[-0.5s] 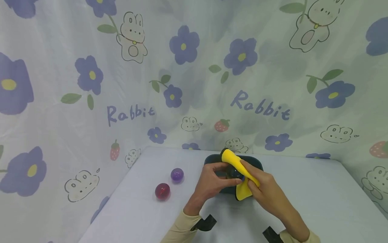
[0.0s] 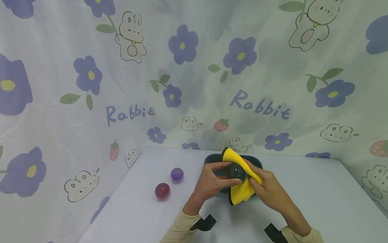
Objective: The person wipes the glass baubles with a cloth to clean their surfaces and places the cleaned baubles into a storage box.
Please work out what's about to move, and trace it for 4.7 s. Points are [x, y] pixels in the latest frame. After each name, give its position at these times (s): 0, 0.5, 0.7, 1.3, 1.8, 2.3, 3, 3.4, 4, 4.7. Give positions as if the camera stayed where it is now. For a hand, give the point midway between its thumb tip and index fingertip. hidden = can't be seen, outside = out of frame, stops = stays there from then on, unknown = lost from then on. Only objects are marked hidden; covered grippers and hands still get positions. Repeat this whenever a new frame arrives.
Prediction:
dark blue glass bauble: [236, 173] [235, 171] [233, 168] [230, 167] [233, 172] [236, 174] [235, 171] [233, 167] [231, 168] [237, 177]
left hand: [232, 173] [231, 169] [229, 167] [225, 166] [230, 174] [233, 175] [230, 170] [228, 167] [227, 168] [235, 179]

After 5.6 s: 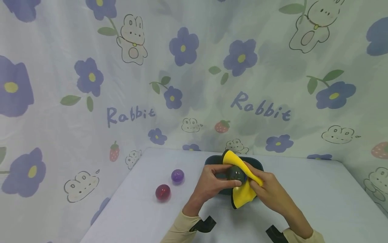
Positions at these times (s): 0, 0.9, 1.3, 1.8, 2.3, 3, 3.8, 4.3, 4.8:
dark blue glass bauble: [236, 175] [232, 168] [230, 171] [235, 176] [236, 177] [235, 174] [231, 169] [231, 171] [236, 177]
left hand: [233, 176] [225, 166] [226, 170] [233, 178] [233, 179] [231, 173] [225, 167] [228, 170] [235, 179]

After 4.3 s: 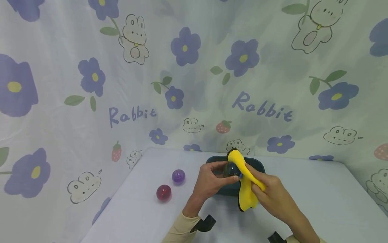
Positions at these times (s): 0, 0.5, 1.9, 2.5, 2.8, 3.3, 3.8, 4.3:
dark blue glass bauble: [232, 171] [237, 178] [236, 171] [234, 171] [234, 173] [239, 179] [239, 179] [236, 173]
left hand: [229, 171] [237, 179] [231, 170] [229, 170] [232, 172] [238, 181] [237, 179] [231, 171]

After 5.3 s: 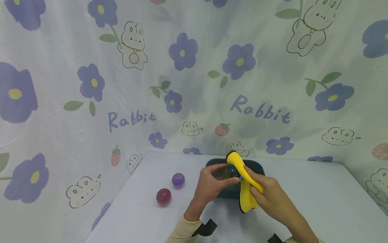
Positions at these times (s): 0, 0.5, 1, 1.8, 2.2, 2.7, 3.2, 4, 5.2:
dark blue glass bauble: [232, 173] [234, 179] [239, 182] [234, 175] [232, 172] [233, 174] [239, 182] [237, 180] [234, 175]
left hand: [228, 173] [233, 180] [237, 184] [229, 174] [227, 171] [228, 173] [236, 184] [234, 178] [231, 176]

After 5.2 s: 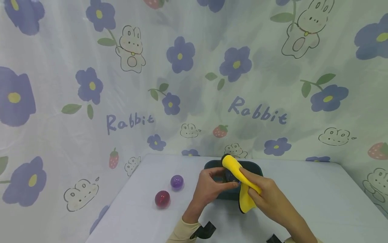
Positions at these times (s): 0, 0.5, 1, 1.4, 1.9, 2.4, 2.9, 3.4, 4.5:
dark blue glass bauble: [232, 176] [236, 183] [235, 180] [231, 174] [228, 174] [231, 177] [237, 182] [235, 180] [229, 173]
left hand: [228, 177] [233, 183] [232, 181] [227, 174] [225, 172] [229, 178] [235, 184] [231, 179] [225, 171]

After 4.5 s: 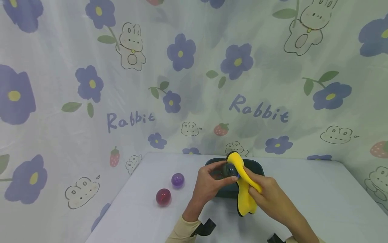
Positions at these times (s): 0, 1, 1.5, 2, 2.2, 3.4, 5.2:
dark blue glass bauble: [230, 172] [238, 182] [239, 181] [237, 178] [236, 177] [228, 175] [221, 173]
left hand: [226, 170] [237, 183] [235, 182] [233, 178] [232, 176] [222, 175] [216, 173]
right hand: [240, 179] [239, 177] [241, 177] [242, 177] [242, 176] [251, 170] unknown

